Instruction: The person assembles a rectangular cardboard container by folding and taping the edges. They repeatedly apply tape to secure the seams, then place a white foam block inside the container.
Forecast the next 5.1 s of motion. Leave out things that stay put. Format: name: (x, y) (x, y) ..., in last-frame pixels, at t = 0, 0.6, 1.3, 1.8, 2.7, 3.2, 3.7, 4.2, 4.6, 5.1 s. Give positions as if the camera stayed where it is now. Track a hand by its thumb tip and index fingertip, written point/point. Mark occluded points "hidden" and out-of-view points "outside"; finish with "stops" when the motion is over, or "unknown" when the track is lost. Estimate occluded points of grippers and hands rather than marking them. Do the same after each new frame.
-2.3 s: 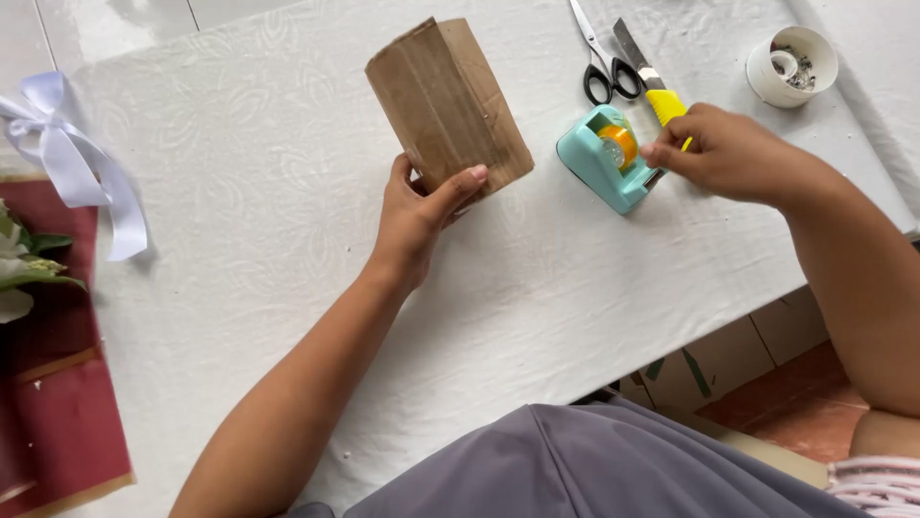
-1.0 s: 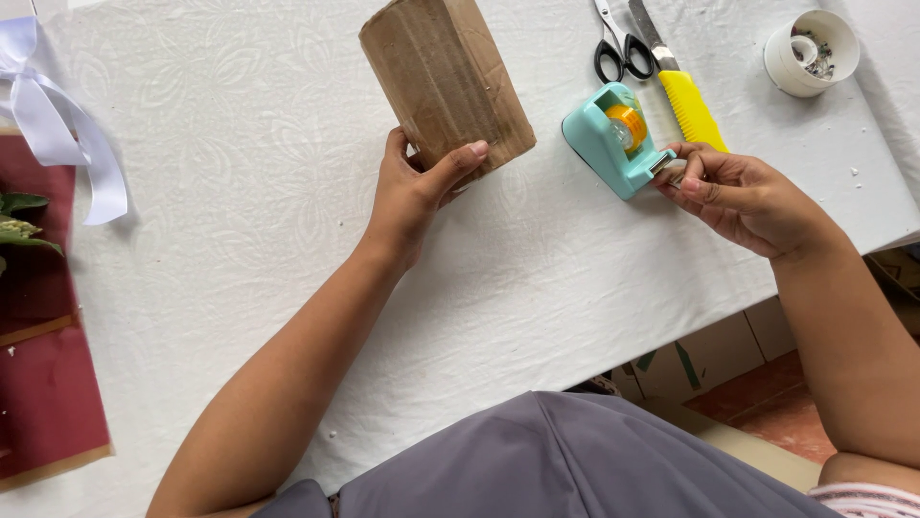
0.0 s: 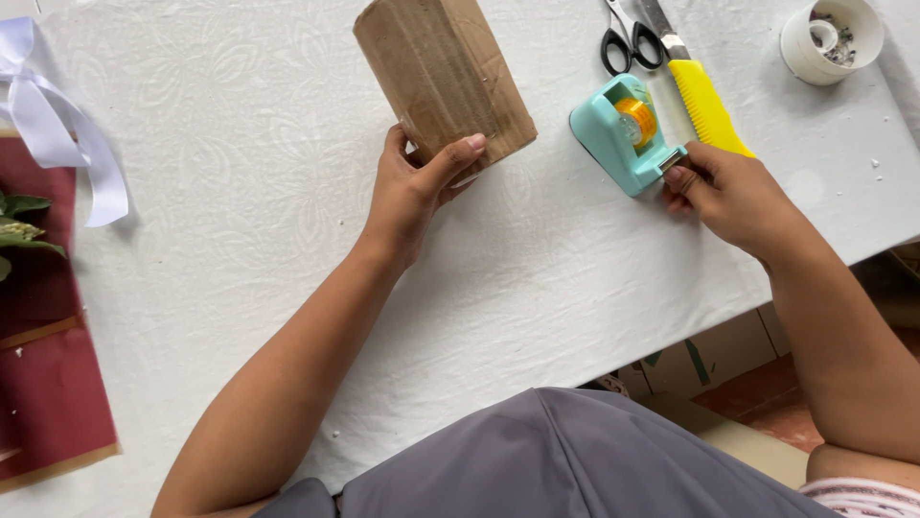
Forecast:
brown cardboard container: (446, 82) (454, 82) (451, 83) (456, 78) (435, 73) (423, 71) (431, 68) (442, 69) (438, 67) (460, 76)
left hand: (477, 141)/(442, 123) (487, 149)/(448, 125) (480, 150)/(444, 119) (492, 161)/(449, 120) (476, 127)/(450, 87) (459, 114)/(463, 92) (453, 116)/(470, 89) (448, 102)/(431, 108) (438, 98)/(426, 109) (452, 111)/(440, 98)
right hand: (676, 174)/(676, 194) (544, 170)/(591, 159) (516, 153)/(555, 151) (540, 131)/(550, 152) (507, 132)/(564, 127) (507, 87)/(528, 97) (478, 111)/(506, 78) (475, 126)/(501, 89) (474, 119)/(537, 70) (527, 68)/(568, 51)

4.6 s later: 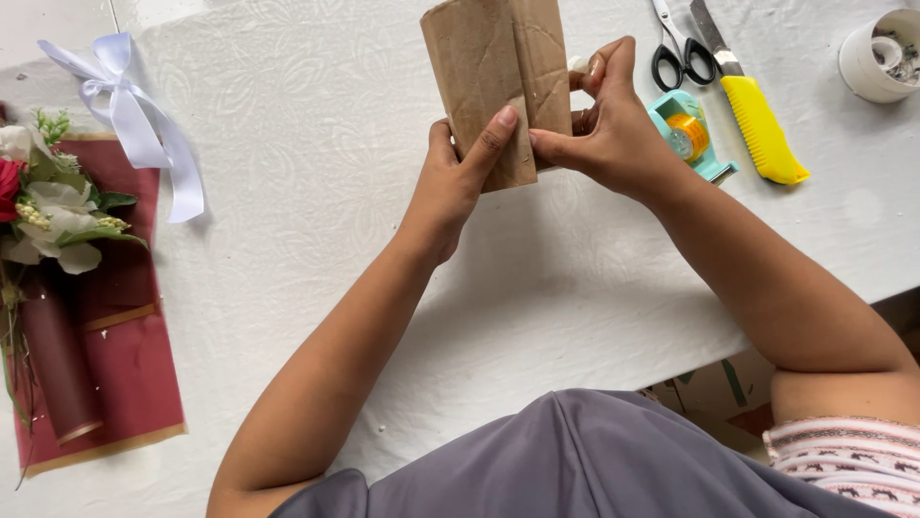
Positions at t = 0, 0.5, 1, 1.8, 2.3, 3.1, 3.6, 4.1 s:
brown cardboard container: (500, 83) (520, 92) (516, 107) (505, 97) (515, 109) (529, 110) stops
left hand: (505, 114)/(482, 122) (519, 127)/(498, 112) (521, 134)/(497, 116) (508, 120)/(484, 114) (529, 131)/(490, 117) (547, 163)/(500, 134) (550, 167)/(499, 137) (555, 167)/(498, 135)
right hand: (530, 132)/(594, 87) (585, 85)/(624, 68) (568, 112)/(610, 84) (533, 166)/(587, 121) (536, 171)/(591, 109) (634, 117)/(647, 141) (593, 162)/(607, 179) (577, 180)/(614, 175)

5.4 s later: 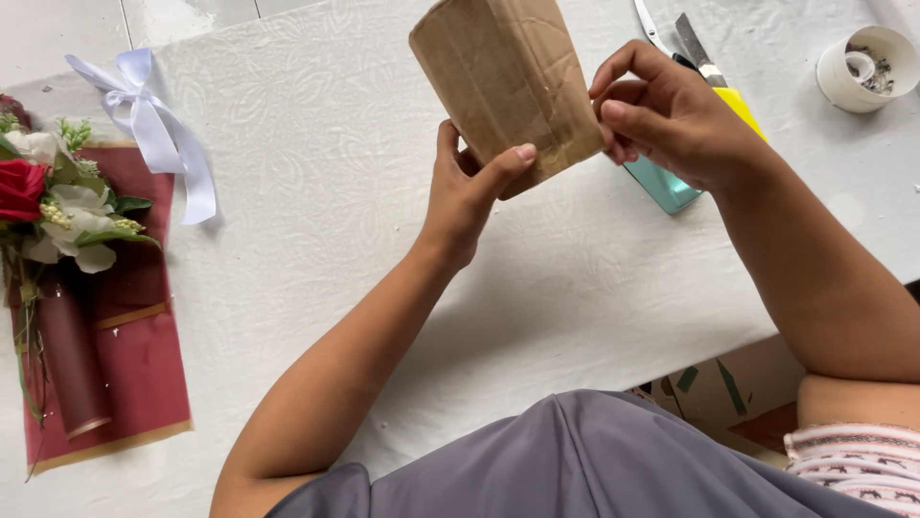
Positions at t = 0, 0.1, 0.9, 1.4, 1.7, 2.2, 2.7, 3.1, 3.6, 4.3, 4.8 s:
brown cardboard container: (506, 94) (508, 93) (530, 102) (540, 114) (541, 114) (524, 110) (520, 110) (518, 107) (519, 109) (510, 208) (488, 223)
left hand: (524, 150)/(492, 122) (535, 156)/(489, 128) (531, 169)/(521, 132) (557, 183)/(519, 141) (559, 180)/(512, 147) (545, 166)/(496, 146) (544, 164)/(493, 146) (541, 161)/(493, 148) (541, 159)/(495, 147) (554, 249)/(471, 226) (525, 275)/(403, 174)
right hand: (605, 118)/(599, 101) (577, 140)/(601, 87) (623, 161)/(626, 116) (588, 175)/(622, 102) (584, 183)/(607, 97) (698, 152)/(691, 177) (717, 168)/(718, 183) (728, 200)/(730, 209) (714, 202)/(723, 209) (558, 219)/(598, 168) (536, 243)/(580, 193)

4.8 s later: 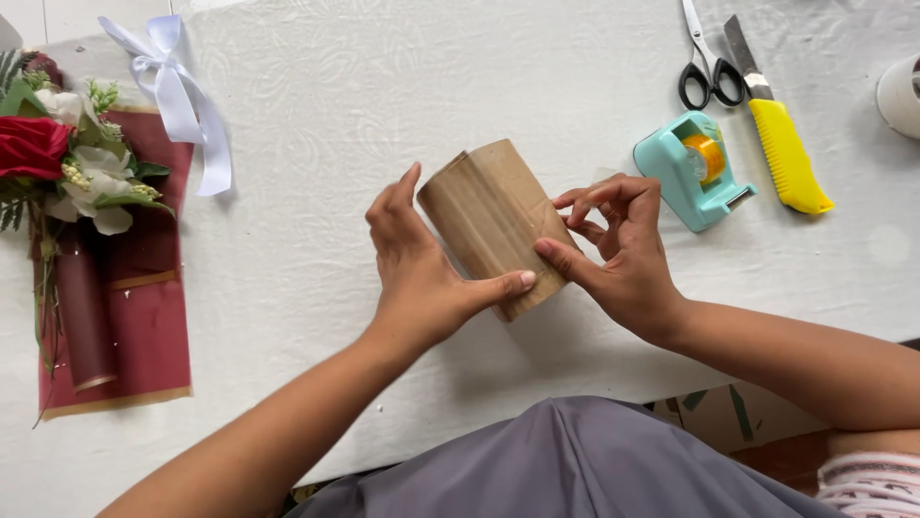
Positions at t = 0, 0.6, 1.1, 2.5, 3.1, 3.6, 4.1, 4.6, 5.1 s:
left hand: (530, 284)/(415, 169) (535, 288)/(493, 177) (508, 265)/(515, 261) (529, 293)/(525, 285) (514, 288)/(532, 274) (521, 286)/(528, 284) (525, 285)/(523, 289) (515, 292)/(525, 290) (533, 280)/(534, 286)
right hand: (546, 252)/(596, 205) (542, 254)/(593, 210) (542, 247)/(595, 208) (543, 245)/(599, 214) (544, 242)/(599, 211) (589, 219)/(583, 227) (562, 270)/(591, 271) (604, 253)/(582, 276) (555, 271)/(588, 262)

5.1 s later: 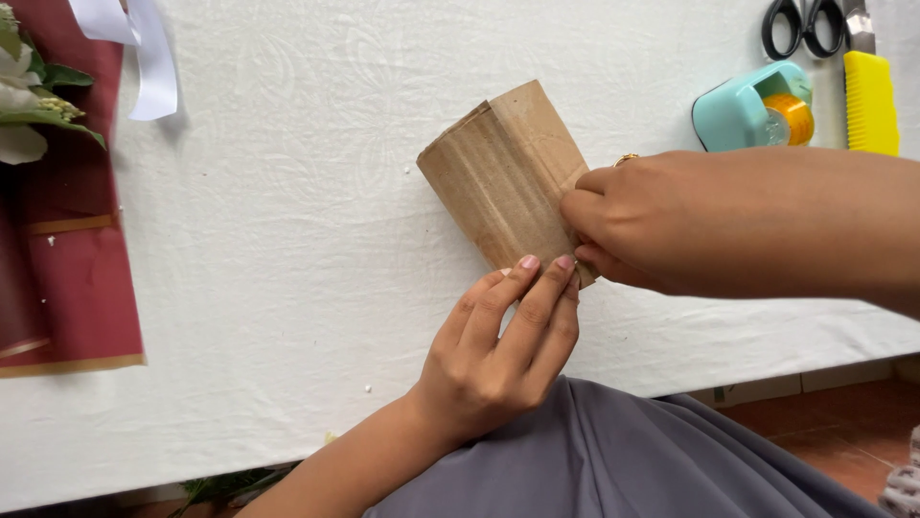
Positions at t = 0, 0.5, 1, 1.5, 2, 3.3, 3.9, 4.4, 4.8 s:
left hand: (567, 278)/(567, 285) (561, 268)/(570, 260) (564, 268)/(574, 266) (549, 268)/(584, 252) (549, 272)/(587, 255) (581, 308)/(586, 259) (550, 327)/(562, 285) (532, 327)/(575, 278) (543, 323)/(570, 277)
right hand: (587, 259)/(629, 251) (579, 266)/(623, 245) (592, 255)/(644, 240) (628, 226)/(634, 206) (662, 269)/(617, 253) (804, 206)/(798, 221) (719, 282)/(655, 187) (603, 260)/(505, 173) (589, 273)/(510, 194)

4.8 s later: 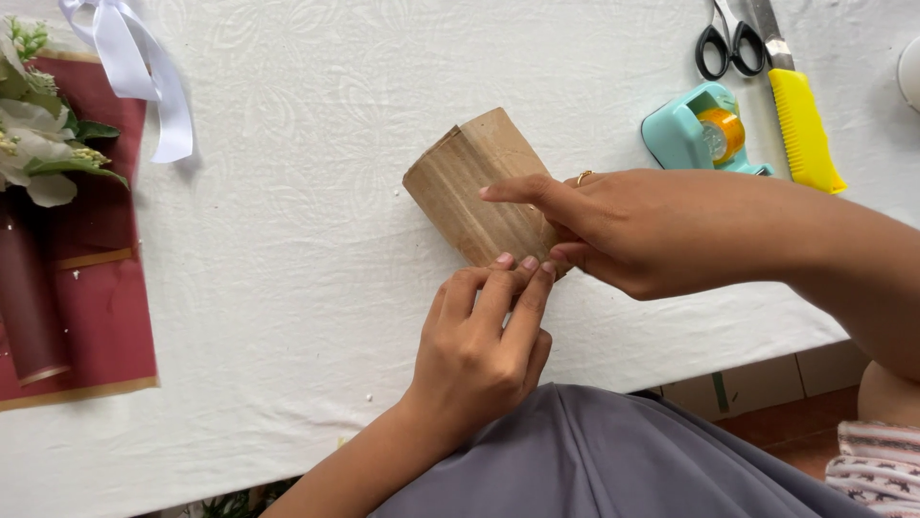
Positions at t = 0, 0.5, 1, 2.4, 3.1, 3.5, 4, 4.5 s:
brown cardboard container: (490, 199) (491, 199) (498, 201) (493, 203) (506, 200) (507, 177) (517, 168) (526, 185)
left hand: (525, 309)/(545, 266) (524, 293)/(542, 261) (513, 305)/(544, 269) (505, 273)/(440, 168) (421, 229)/(402, 171) (503, 232)/(433, 166) (489, 258)/(463, 180) (465, 229)/(472, 217)
right hand: (563, 263)/(489, 201) (567, 238)/(506, 204) (580, 218)/(563, 181) (768, 106)/(754, 89) (707, 196)/(697, 183) (561, 312)/(542, 282) (758, 160)/(748, 168) (785, 168)/(778, 180)

